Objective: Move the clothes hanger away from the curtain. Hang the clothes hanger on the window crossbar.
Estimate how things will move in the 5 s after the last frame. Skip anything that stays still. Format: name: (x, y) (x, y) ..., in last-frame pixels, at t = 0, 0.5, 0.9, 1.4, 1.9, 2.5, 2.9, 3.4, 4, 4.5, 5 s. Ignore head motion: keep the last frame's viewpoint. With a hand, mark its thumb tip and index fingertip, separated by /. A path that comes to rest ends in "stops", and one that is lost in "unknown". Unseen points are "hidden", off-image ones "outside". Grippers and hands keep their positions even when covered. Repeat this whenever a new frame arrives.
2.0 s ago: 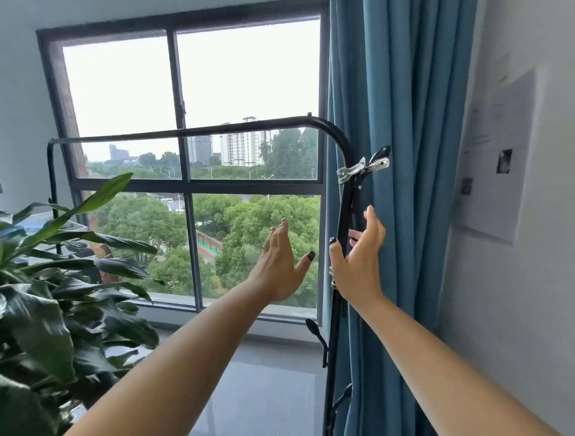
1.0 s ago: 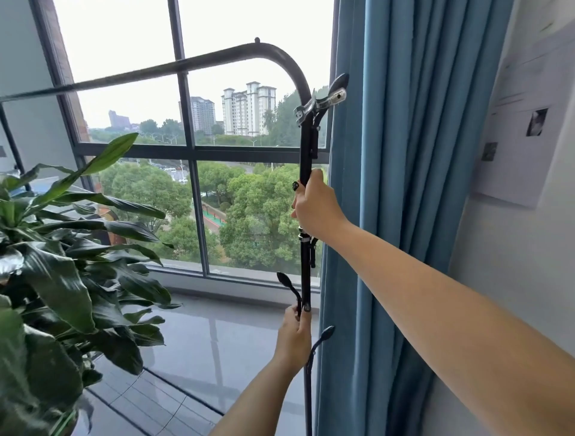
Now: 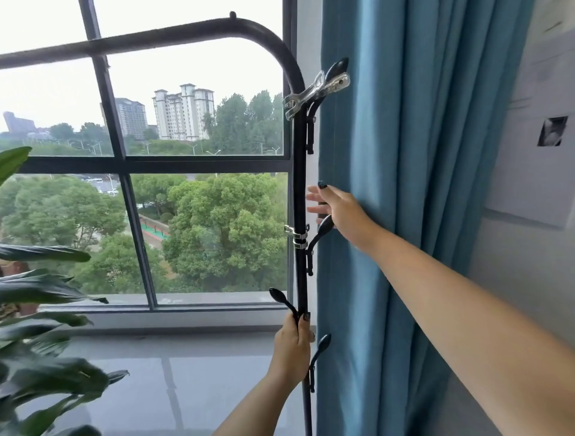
black metal clothes rack: (299, 175) (305, 179) (298, 187) (307, 188) (291, 176) (291, 171) (290, 164) (287, 160) (289, 164) (225, 115) (161, 114)
blue curtain: (409, 193) (427, 200) (423, 207) (399, 204) (399, 204) (399, 204) (399, 204) hidden hidden hidden hidden
left hand: (302, 315)/(311, 324) (306, 297)/(311, 305) (304, 275)/(306, 285) (308, 268)/(309, 277) (293, 238)/(292, 248) (273, 214)/(274, 211) (265, 200)/(266, 198) (263, 194)/(262, 191) (265, 187)/(263, 184) (228, 161)/(227, 158) (154, 135)/(145, 124)
right hand: (317, 186)/(304, 189) (347, 195)/(351, 191) (348, 214)/(354, 198) (302, 227)/(308, 232) (288, 201)/(288, 204) (290, 194)/(291, 194) (289, 187)/(290, 188) (285, 182)/(286, 182) (285, 186)/(289, 188) (236, 147)/(241, 145) (180, 130)/(178, 109)

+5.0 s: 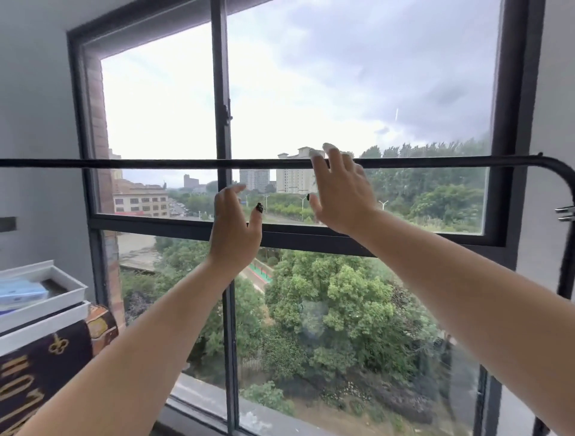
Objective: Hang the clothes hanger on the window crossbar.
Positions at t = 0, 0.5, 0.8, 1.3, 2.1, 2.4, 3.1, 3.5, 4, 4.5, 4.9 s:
black metal clothes rack: (279, 164) (239, 167) (235, 167) (235, 167) (295, 157) (322, 165) (268, 168) (206, 170) (189, 171) (175, 171) (175, 172)
left hand: (258, 208)/(245, 186) (213, 199)/(195, 164) (210, 198)/(190, 165) (191, 175)/(180, 155) (264, 163)/(255, 161) (290, 168)/(280, 168) (239, 175)/(237, 159) (185, 187)/(183, 167) (152, 191)/(142, 177) (151, 195)/(148, 176) (158, 193)/(158, 183)
right hand: (312, 196)/(314, 152) (264, 195)/(269, 153) (251, 175)/(259, 160) (261, 171)/(275, 170) (326, 158)/(340, 151) (345, 166)/(357, 160) (266, 176)/(277, 160) (192, 184)/(191, 167) (183, 186)/(186, 169) (162, 189)/(164, 176) (153, 185)/(155, 171)

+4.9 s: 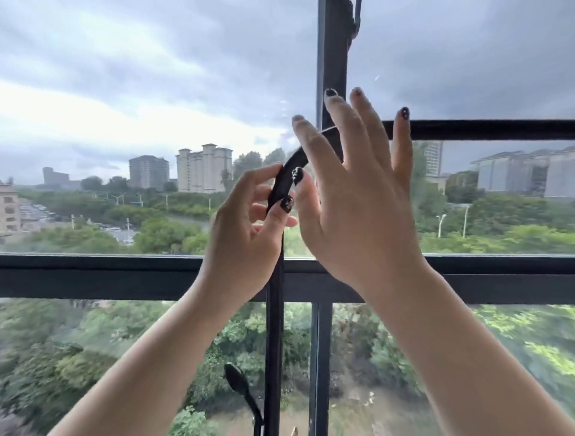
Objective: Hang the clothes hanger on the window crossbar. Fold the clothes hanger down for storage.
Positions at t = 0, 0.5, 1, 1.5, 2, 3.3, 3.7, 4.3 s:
black metal clothes rack: (377, 129) (352, 135) (318, 151) (298, 225) (265, 367) outside outside (344, 434)
left hand: (287, 204)/(290, 169) (296, 209)/(293, 165) (297, 209)/(292, 162) (301, 224)/(304, 164) (296, 228)/(314, 199) outside outside outside
right hand: (312, 173)/(308, 121) (340, 176)/(339, 129) (332, 190)/(338, 127) (329, 338)/(346, 290) (265, 416)/(277, 395) outside (286, 410)/outside (302, 387)/outside

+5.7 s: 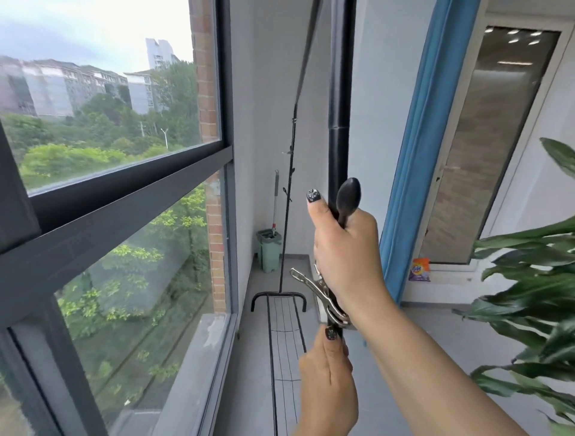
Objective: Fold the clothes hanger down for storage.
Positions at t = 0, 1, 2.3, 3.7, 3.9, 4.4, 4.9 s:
black metal clothes rack: (338, 180) (360, 184) (301, 156) (290, 177) (288, 177) (284, 177) (294, 180)
left hand: (342, 331)/(350, 360) (362, 320)/(357, 312) (298, 245)/(300, 244) (288, 224)/(291, 242) (286, 226)/(293, 242) (284, 226)/(290, 244) (291, 229)/(298, 244)
right hand: (310, 195)/(330, 239) (341, 186)/(358, 226) (287, 162)/(294, 177) (280, 179)/(286, 191) (278, 181)/(284, 192) (272, 183)/(280, 195) (282, 190)/(289, 199)

